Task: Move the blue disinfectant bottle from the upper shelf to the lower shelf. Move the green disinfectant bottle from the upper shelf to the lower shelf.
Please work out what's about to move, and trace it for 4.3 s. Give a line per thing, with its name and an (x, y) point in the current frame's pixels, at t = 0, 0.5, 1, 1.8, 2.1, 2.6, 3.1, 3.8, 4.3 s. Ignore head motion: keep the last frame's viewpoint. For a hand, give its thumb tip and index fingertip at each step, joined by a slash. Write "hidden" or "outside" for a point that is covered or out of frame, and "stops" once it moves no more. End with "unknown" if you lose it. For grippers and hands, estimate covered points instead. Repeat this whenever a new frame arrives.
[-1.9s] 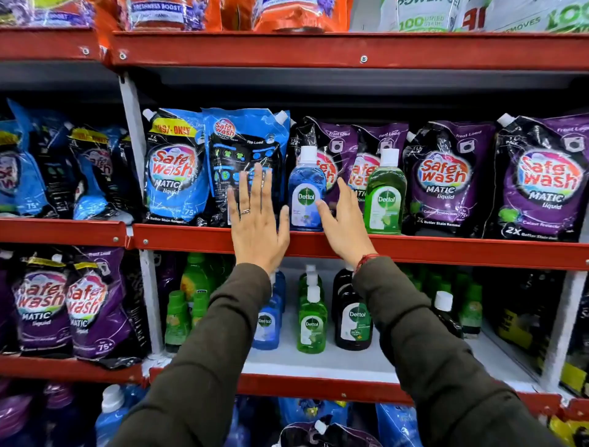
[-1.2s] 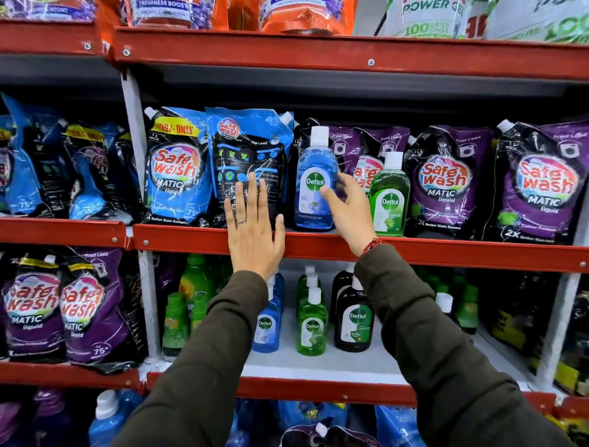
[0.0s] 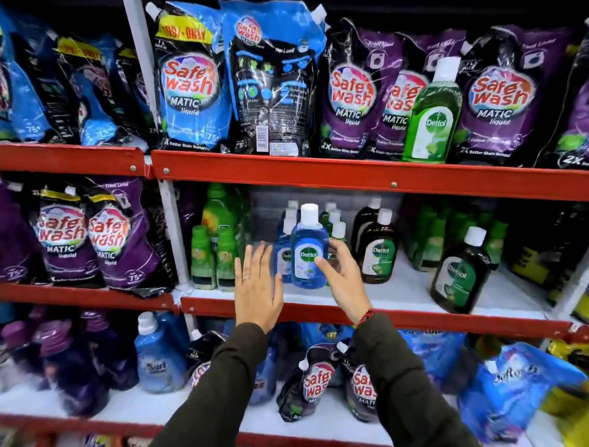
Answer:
blue Dettol bottle: (309, 251) (288, 270) (285, 269) (287, 262) stops
green Dettol bottle: (433, 118) (433, 118) (433, 118) (433, 118) (433, 118) (434, 119) (434, 104) (395, 190) (355, 264)
left hand: (276, 273)/(267, 249) (276, 295)/(265, 279) (275, 294)/(262, 278) (338, 220)/(324, 185) (363, 179)/(347, 139) (361, 176)/(352, 140) (361, 179)/(352, 141) (335, 251)/(330, 217) (332, 306)/(320, 284)
right hand: (316, 257)/(319, 240) (297, 277)/(302, 263) (294, 275)/(301, 261) (367, 215)/(387, 188) (414, 152)/(450, 121) (446, 123)/(441, 118) (446, 106)/(441, 100) (405, 191)/(407, 177) (363, 268)/(367, 254)

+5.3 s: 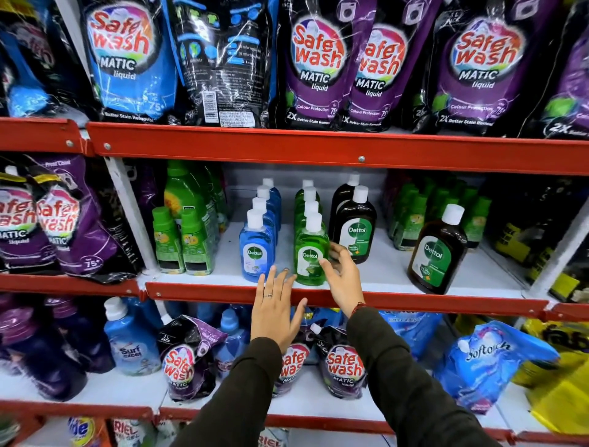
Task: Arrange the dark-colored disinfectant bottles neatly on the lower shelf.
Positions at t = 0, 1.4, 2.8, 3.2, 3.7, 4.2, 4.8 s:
dark brown Dettol bottle: (438, 253) (397, 248) (367, 250) stops
left hand: (304, 297)/(291, 278) (308, 293)/(289, 270) (365, 259)/(342, 240) (354, 257)/(338, 245) (346, 268)/(336, 247) (299, 251)/(290, 238) (301, 257)/(294, 242)
right hand: (322, 260)/(327, 245) (399, 250)/(412, 235) (387, 253)/(386, 241) (386, 248)/(382, 239) (387, 259)/(393, 247) (323, 263)/(329, 250) (318, 261)/(324, 247)

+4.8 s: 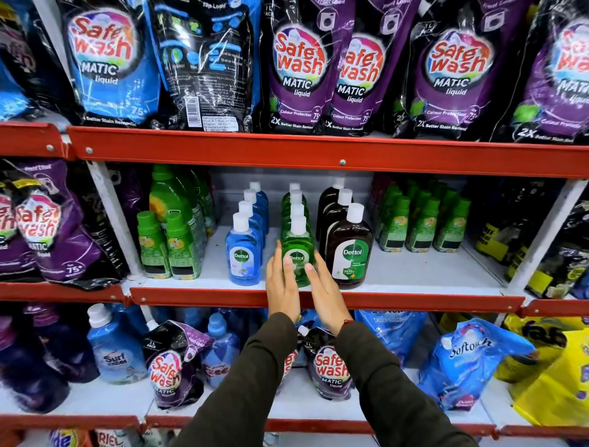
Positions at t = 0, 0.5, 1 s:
left hand: (287, 259)/(280, 244) (247, 259)/(239, 242) (230, 248)/(236, 246)
right hand: (303, 263)/(309, 249) (303, 266)/(295, 255) (252, 257)/(257, 253)

